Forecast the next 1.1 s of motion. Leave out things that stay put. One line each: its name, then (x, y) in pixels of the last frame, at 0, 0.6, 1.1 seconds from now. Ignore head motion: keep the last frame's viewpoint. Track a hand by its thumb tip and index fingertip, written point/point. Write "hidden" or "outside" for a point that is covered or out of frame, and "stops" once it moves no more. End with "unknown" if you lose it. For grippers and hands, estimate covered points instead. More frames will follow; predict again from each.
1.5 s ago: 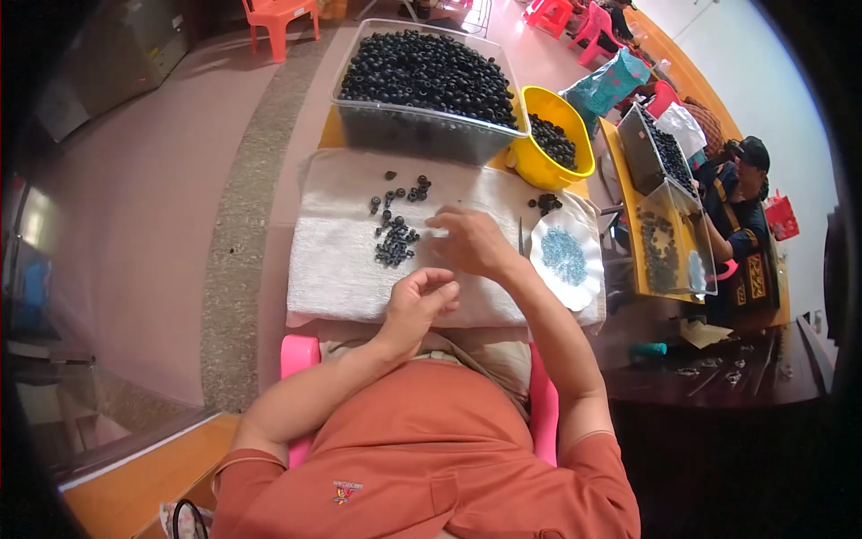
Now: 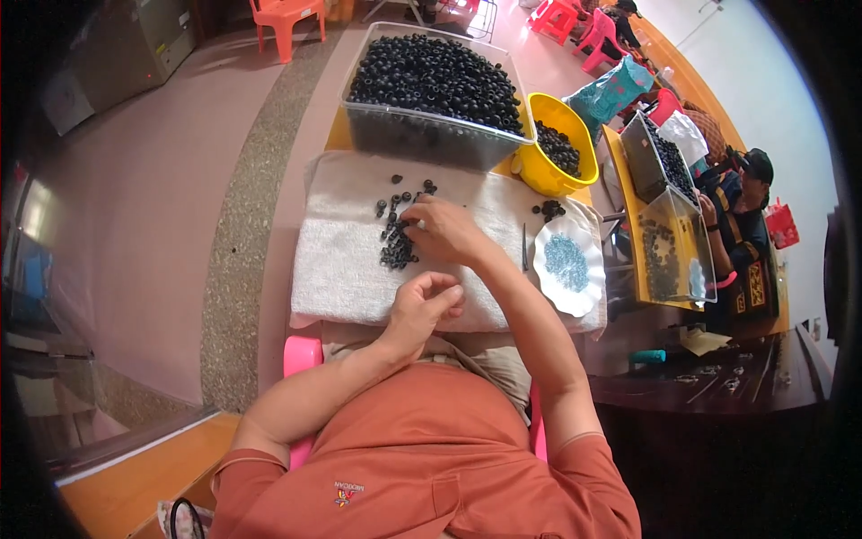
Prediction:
small black plastic part: hidden (440, 244) (460, 281)
right hand: (412, 231)/(409, 218) (445, 252)/(449, 244) (459, 297)/(464, 279)

